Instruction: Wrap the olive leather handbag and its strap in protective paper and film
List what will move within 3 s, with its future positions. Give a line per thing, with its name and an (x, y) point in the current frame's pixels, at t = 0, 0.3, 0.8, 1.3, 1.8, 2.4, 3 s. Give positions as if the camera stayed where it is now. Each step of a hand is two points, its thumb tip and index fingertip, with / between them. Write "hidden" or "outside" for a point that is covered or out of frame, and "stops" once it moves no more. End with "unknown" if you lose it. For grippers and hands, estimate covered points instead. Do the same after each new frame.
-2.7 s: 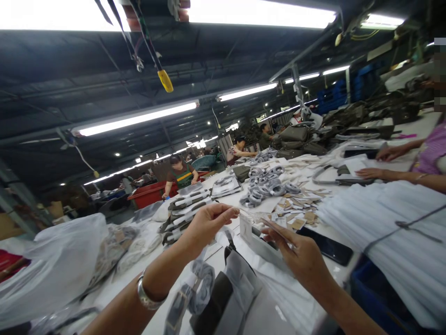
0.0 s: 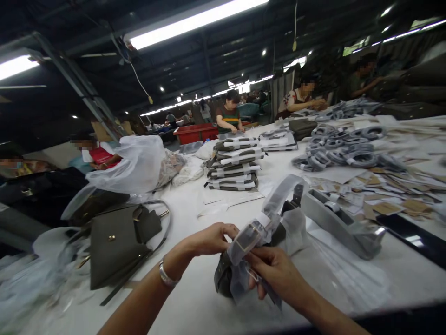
paper hang tag with string: (251, 274) (245, 280) (226, 294) (217, 260) (205, 279) (214, 289) (204, 293)
wrapped olive handbag with strap: (261, 247) (253, 248) (253, 248) (253, 248) (254, 251) (271, 249) (271, 249)
left hand: (244, 258)/(245, 251) (211, 233)/(212, 243) (215, 260)/(222, 244) (217, 277)/(217, 247) (200, 277)/(194, 262) (212, 285)/(205, 264) (209, 281)/(190, 258)
right hand: (244, 253)/(238, 266) (253, 279)/(248, 263) (235, 285)/(229, 279) (225, 262)/(227, 271) (241, 254)/(231, 233) (232, 279)/(215, 273) (224, 296)/(226, 303)

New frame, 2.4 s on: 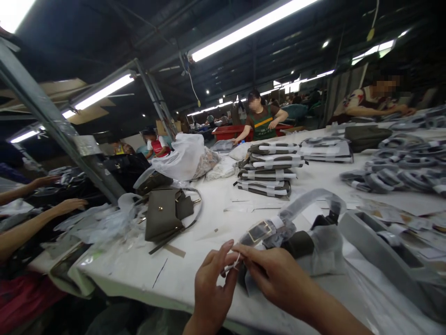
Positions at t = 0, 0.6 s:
left hand: (232, 261)/(230, 241) (229, 257)/(216, 237)
right hand: (250, 262)/(236, 252) (241, 270)/(242, 278)

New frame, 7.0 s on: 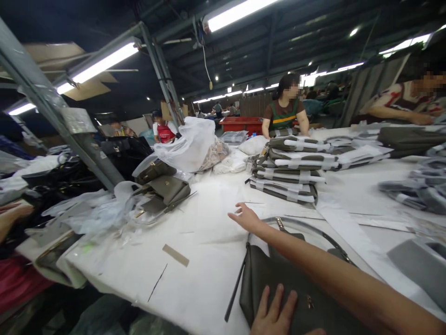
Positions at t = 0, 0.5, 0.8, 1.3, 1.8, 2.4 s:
olive leather handbag: (303, 293) (304, 291) outside (307, 284) (304, 286) (312, 290)
white protective paper sheet: (216, 209) (230, 203) (285, 257) (304, 286) (304, 293) (310, 292)
left hand: outside/(314, 318) outside/(312, 312) outside/(314, 324) outside/(323, 332) outside (327, 332)/(326, 301)
right hand: (231, 214)/(235, 207) (248, 188)/(246, 190) (327, 287)/(305, 278) outside/(296, 292) outside/(305, 306) outside/(310, 304)

